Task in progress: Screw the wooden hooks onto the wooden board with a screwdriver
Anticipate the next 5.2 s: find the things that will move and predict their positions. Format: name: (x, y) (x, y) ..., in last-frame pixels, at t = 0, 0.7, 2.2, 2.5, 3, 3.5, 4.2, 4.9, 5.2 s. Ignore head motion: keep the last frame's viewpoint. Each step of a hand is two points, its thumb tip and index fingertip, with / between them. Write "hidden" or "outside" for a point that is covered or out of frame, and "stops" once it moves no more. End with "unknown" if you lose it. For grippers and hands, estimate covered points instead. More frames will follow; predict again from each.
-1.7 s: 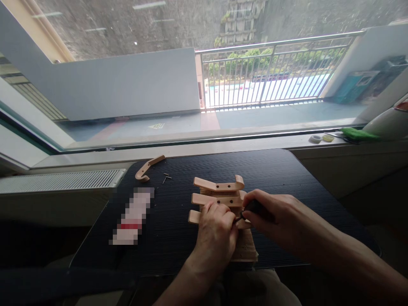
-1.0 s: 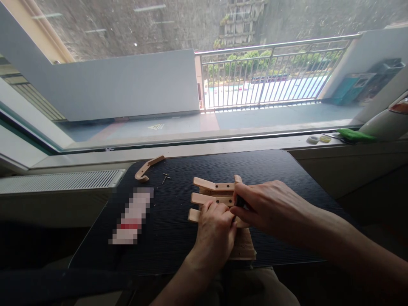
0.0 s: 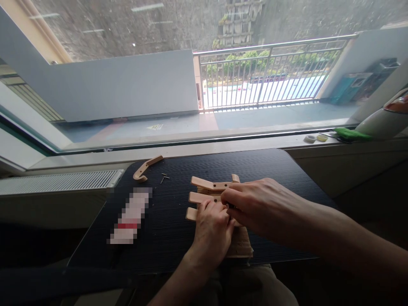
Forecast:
black-handled screwdriver: (228, 207) (235, 211) (238, 199) (237, 209) (246, 204) (237, 205) (235, 210) (237, 212) (233, 215)
right hand: (241, 208)/(237, 214) (242, 201)/(242, 210) (236, 202)/(244, 208) (244, 205)/(244, 210) (242, 210)/(240, 202) (238, 202)/(247, 212) (237, 200)/(242, 209) (244, 204)/(251, 211) (239, 211)/(244, 219)

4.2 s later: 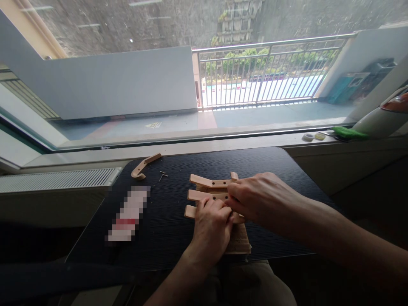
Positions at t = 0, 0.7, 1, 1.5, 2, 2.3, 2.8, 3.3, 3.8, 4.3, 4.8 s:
black-handled screwdriver: (233, 207) (234, 209) (231, 212) (263, 236) (252, 240) (252, 240) (250, 239) (269, 224) (252, 208) (236, 204) (232, 208)
right hand: (235, 198)/(239, 206) (242, 201)/(249, 208) (237, 208)/(242, 216) (272, 242)/(258, 233) (255, 248)/(246, 230) (255, 247)/(247, 229) (253, 246)/(245, 229) (270, 232)/(264, 219) (248, 210)/(247, 211) (240, 202)/(239, 204) (240, 204)/(231, 208)

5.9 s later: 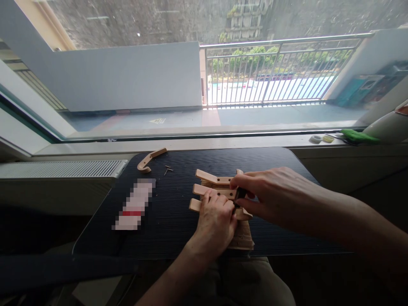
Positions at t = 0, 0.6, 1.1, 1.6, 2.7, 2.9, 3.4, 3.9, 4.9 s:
black-handled screwdriver: (241, 194) (242, 193) (240, 194) (236, 203) (237, 197) (237, 201) (240, 196) hidden hidden
right hand: (242, 196)/(239, 193) (241, 196)/(245, 194) (241, 194)/(244, 197) (248, 200)/(239, 206) (246, 197)/(243, 203) (248, 202)/(240, 203) (245, 196)/(241, 197) unknown

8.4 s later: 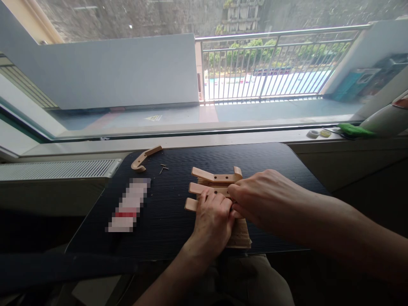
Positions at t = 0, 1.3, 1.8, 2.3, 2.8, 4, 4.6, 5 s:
black-handled screwdriver: hidden (236, 201) (234, 197) (236, 200) (239, 202) (232, 195) (225, 195) (226, 193)

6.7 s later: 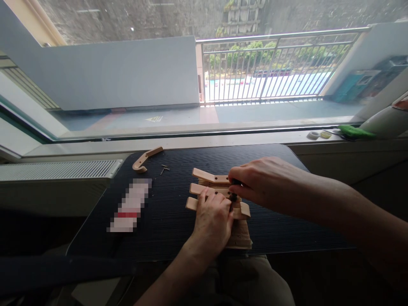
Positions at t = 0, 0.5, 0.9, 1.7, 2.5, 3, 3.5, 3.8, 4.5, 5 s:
black-handled screwdriver: (235, 185) (234, 190) (239, 192) (233, 196) (233, 197) (233, 194) (235, 198) (256, 187) (255, 228) (251, 203)
wooden board with hooks: (224, 206) (224, 205) (224, 206) (224, 206) (224, 206) (224, 205) (224, 205) (224, 205) (220, 206) (213, 206)
left hand: (232, 210)/(233, 210) (232, 210)/(233, 213) (232, 211)/(233, 209) (233, 210)/(233, 211) (233, 211)/(234, 211) (232, 211)/(234, 209) (232, 212)/(233, 211) (233, 212)/(235, 208) (186, 161)/(196, 164) (168, 187)/(183, 190)
right hand: (236, 187)/(243, 191) (242, 190)/(244, 196) (244, 194)/(243, 199) (244, 197)/(232, 197) (246, 196)/(234, 199) (244, 192)/(245, 202) (244, 194)/(239, 203) (247, 193)/(257, 200) (268, 229)/(255, 225) (259, 206)/(248, 201)

